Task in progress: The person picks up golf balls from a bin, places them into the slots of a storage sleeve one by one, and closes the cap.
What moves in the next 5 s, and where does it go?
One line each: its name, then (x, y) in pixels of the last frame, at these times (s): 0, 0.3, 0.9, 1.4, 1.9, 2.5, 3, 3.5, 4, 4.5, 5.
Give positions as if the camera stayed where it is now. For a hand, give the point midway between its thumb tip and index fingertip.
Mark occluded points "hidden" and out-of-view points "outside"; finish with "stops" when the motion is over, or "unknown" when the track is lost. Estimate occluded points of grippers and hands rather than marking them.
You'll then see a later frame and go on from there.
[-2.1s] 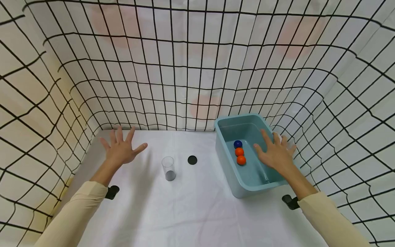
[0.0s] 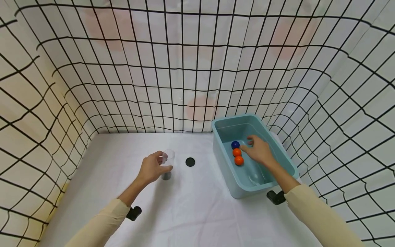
clear plastic storage sleeve: (167, 165) (168, 164) (167, 160) (167, 158) (168, 158) (166, 159) (165, 160) (165, 161) (166, 160) (169, 158) (175, 152)
orange golf ball: (239, 161) (239, 161) (239, 161) (239, 161) (239, 161) (239, 161) (239, 161) (239, 161) (241, 154) (233, 141) (216, 138)
left hand: (173, 163) (172, 159) (173, 155) (174, 154) (175, 154) (172, 154) (172, 156) (172, 156) (174, 155) (177, 155) (183, 149)
right hand: (247, 142) (245, 141) (245, 139) (242, 143) (246, 150) (242, 154) (242, 157) (242, 157) (243, 149) (235, 138) (218, 136)

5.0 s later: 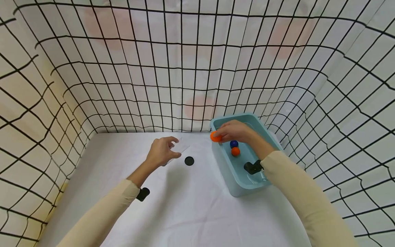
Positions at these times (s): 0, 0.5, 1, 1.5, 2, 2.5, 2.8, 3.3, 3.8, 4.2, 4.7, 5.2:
clear plastic storage sleeve: (175, 151) (183, 145) (186, 143) (187, 143) (187, 143) (184, 145) (181, 147) (177, 148) (175, 149) (172, 150) stops
orange golf ball: (215, 137) (203, 136) (201, 137) (200, 138) (196, 141) hidden hidden hidden hidden hidden hidden hidden
left hand: (183, 148) (191, 143) (195, 143) (196, 143) (197, 144) (193, 144) (190, 145) (186, 146) (184, 147) (182, 148) stops
right hand: (218, 135) (206, 134) (204, 135) (203, 135) (203, 135) (210, 132) (221, 132) (234, 139) (239, 144) (240, 147) stops

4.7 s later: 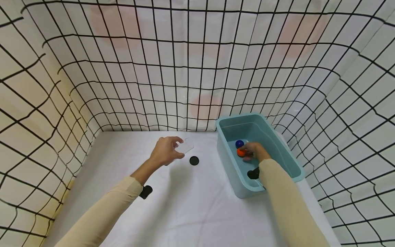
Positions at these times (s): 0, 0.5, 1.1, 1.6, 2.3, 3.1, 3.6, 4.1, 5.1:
clear plastic storage sleeve: (177, 150) (177, 150) (179, 150) (184, 149) (190, 147) (192, 148) (192, 148) (192, 148) (184, 151)
orange golf ball: (241, 152) (241, 153) (244, 147) (242, 132) (214, 137) (208, 142) (207, 143) (204, 145) (186, 151)
left hand: (186, 148) (187, 148) (188, 148) (194, 147) (199, 147) (201, 148) (201, 148) (201, 149) (193, 150)
right hand: (246, 149) (245, 149) (247, 143) (243, 129) (216, 135) (209, 140) (208, 141) (209, 140) (234, 132)

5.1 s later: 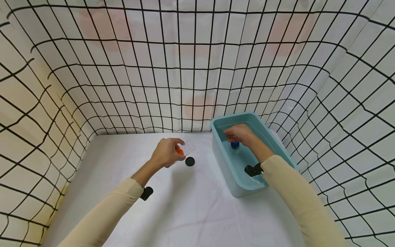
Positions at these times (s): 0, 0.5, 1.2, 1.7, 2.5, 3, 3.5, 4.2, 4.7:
clear plastic storage sleeve: (178, 152) (175, 153) (170, 153) (169, 154) (167, 153) (164, 155) (166, 155) (169, 155) (173, 154)
orange golf ball: (179, 152) (175, 152) (171, 153) (170, 153) (168, 153) (165, 154) (166, 154) (169, 154) (174, 153)
blue golf ball: (235, 144) (235, 144) (235, 144) (235, 144) (232, 143) (229, 143) (233, 146) (233, 143) (233, 135)
left hand: (187, 151) (184, 151) (179, 151) (178, 151) (176, 151) (173, 152) (174, 152) (177, 152) (182, 151)
right hand: (228, 131) (237, 137) (241, 141) (241, 141) (236, 140) (233, 140) (236, 144) (237, 141) (236, 132)

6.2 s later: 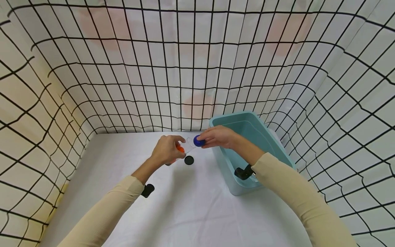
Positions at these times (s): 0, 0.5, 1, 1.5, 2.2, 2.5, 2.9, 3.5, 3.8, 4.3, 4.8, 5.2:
blue golf ball: (199, 141) (195, 143) (194, 143) (194, 144) (193, 144) (192, 145) (192, 146) (190, 146) (189, 146) (187, 147) (183, 147) (183, 148)
right hand: (201, 137) (197, 139) (196, 140) (195, 140) (196, 140) (196, 140) (196, 141) (195, 142) (196, 142) (193, 143) stops

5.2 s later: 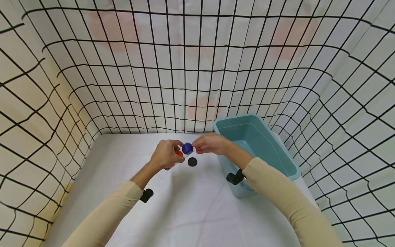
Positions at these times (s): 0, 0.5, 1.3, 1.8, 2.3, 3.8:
clear plastic storage sleeve: (178, 154) (169, 156) (165, 159) (165, 160) (166, 160) (183, 165)
orange golf ball: (178, 154) (170, 155) (166, 158) (166, 158) (167, 159) (182, 165)
blue golf ball: (187, 149) (178, 149) (171, 153) (172, 153) (172, 154) (187, 160)
round black cap: (192, 162) (192, 162) (191, 162) (191, 161) (192, 161) (198, 155)
left hand: (187, 153) (178, 153) (174, 156) (174, 156) (174, 157) (189, 162)
right hand: (195, 144) (193, 147) (195, 156) (195, 159) (194, 161) (199, 155)

